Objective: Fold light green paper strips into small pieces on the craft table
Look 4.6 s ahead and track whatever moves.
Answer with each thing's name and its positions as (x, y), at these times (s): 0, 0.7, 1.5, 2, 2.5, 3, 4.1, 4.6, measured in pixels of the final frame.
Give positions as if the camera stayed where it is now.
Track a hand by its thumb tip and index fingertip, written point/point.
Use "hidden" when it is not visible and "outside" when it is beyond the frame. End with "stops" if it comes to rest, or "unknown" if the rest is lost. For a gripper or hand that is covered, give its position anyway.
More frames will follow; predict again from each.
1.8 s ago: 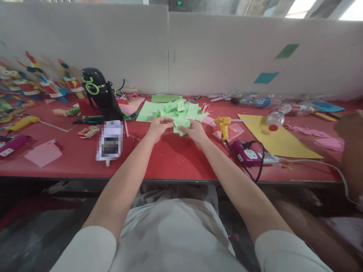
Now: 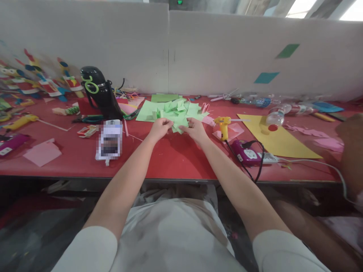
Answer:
left hand: (175, 123)/(173, 126) (171, 120)/(170, 121) (172, 120)/(170, 121) (172, 119)/(170, 121) (175, 120)/(173, 120) (175, 122)/(175, 122) (176, 122)/(176, 121) (174, 115)/(176, 118)
right hand: (178, 126)/(182, 121) (177, 124)/(182, 131) (183, 120)/(184, 125) (184, 118)/(183, 123) (182, 121)/(184, 125) (184, 121)/(185, 120) stops

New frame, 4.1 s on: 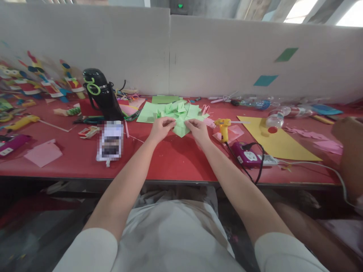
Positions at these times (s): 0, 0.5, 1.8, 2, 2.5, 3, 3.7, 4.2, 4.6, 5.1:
light green folded paper: (181, 128) (181, 128) (180, 129) (179, 129) (178, 128) (177, 128) (174, 123) (182, 126) (179, 128) (179, 129)
left hand: (177, 123)/(176, 122) (175, 117)/(177, 119) (179, 125)/(178, 125) (182, 127)/(177, 125) (179, 125)/(173, 122) (179, 128)/(173, 125) (173, 124)/(173, 122) (178, 129)/(182, 127) (179, 124)/(176, 120) (179, 125)/(175, 120)
right hand: (185, 121)/(185, 124) (186, 122)/(186, 124) (185, 123)/(183, 126) (184, 123)/(183, 126) (179, 125)/(181, 130) (181, 126)/(179, 131) (187, 119)/(182, 121) (183, 127)/(183, 126) stops

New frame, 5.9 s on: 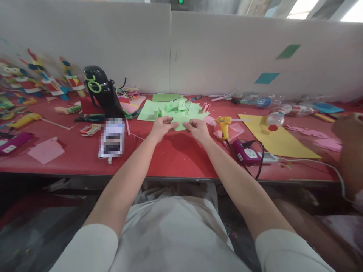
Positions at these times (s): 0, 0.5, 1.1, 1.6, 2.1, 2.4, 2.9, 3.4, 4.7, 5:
light green folded paper: (180, 124) (180, 126) (178, 130) (180, 134) (179, 135) stops
left hand: (180, 122)/(175, 119) (182, 129)/(176, 121) (179, 127)/(175, 122) (179, 127)/(180, 126) (178, 132)/(178, 130) (178, 131)/(178, 130) (177, 133)/(179, 133) (178, 133)/(177, 137) (179, 132)/(179, 131) (178, 132)/(179, 132)

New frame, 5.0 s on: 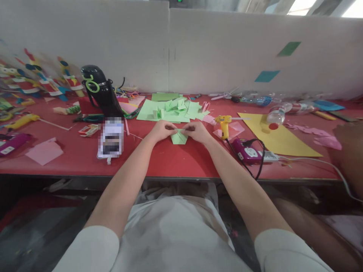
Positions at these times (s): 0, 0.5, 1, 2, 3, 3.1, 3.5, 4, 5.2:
right hand: (181, 132)/(182, 132) (184, 134)/(181, 135) (186, 134)/(182, 136) (181, 134)/(182, 135) (181, 128)/(181, 128) (180, 128)/(181, 128) (183, 125)/(182, 127) (181, 125)/(181, 125) (181, 128)/(177, 128)

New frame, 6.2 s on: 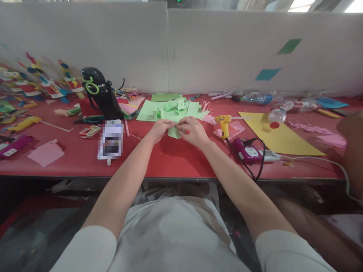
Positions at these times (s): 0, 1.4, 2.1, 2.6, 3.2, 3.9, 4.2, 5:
left hand: (178, 124)/(177, 126) (178, 128)/(176, 132) (179, 128)/(174, 125) (177, 129)/(177, 118) (176, 135)/(177, 137) (175, 133)/(175, 135) stops
right hand: (180, 129)/(174, 130) (181, 130)/(182, 133) (179, 126)/(181, 128) (181, 129)/(179, 128) (179, 135)/(179, 138) (181, 133)/(181, 136) (180, 134)/(182, 136) (182, 133)/(185, 137)

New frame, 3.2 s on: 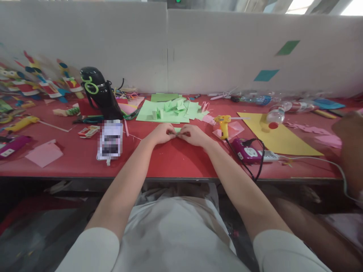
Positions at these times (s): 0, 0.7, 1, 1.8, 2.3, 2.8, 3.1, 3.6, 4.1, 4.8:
left hand: (176, 136)/(177, 137) (174, 133)/(175, 135) (175, 134)/(174, 135) (174, 135)/(173, 136) (174, 134)/(174, 132) (174, 134)/(175, 133) (174, 134)/(176, 134) (178, 136)/(179, 137) (177, 136)/(177, 128) (177, 140)/(178, 136)

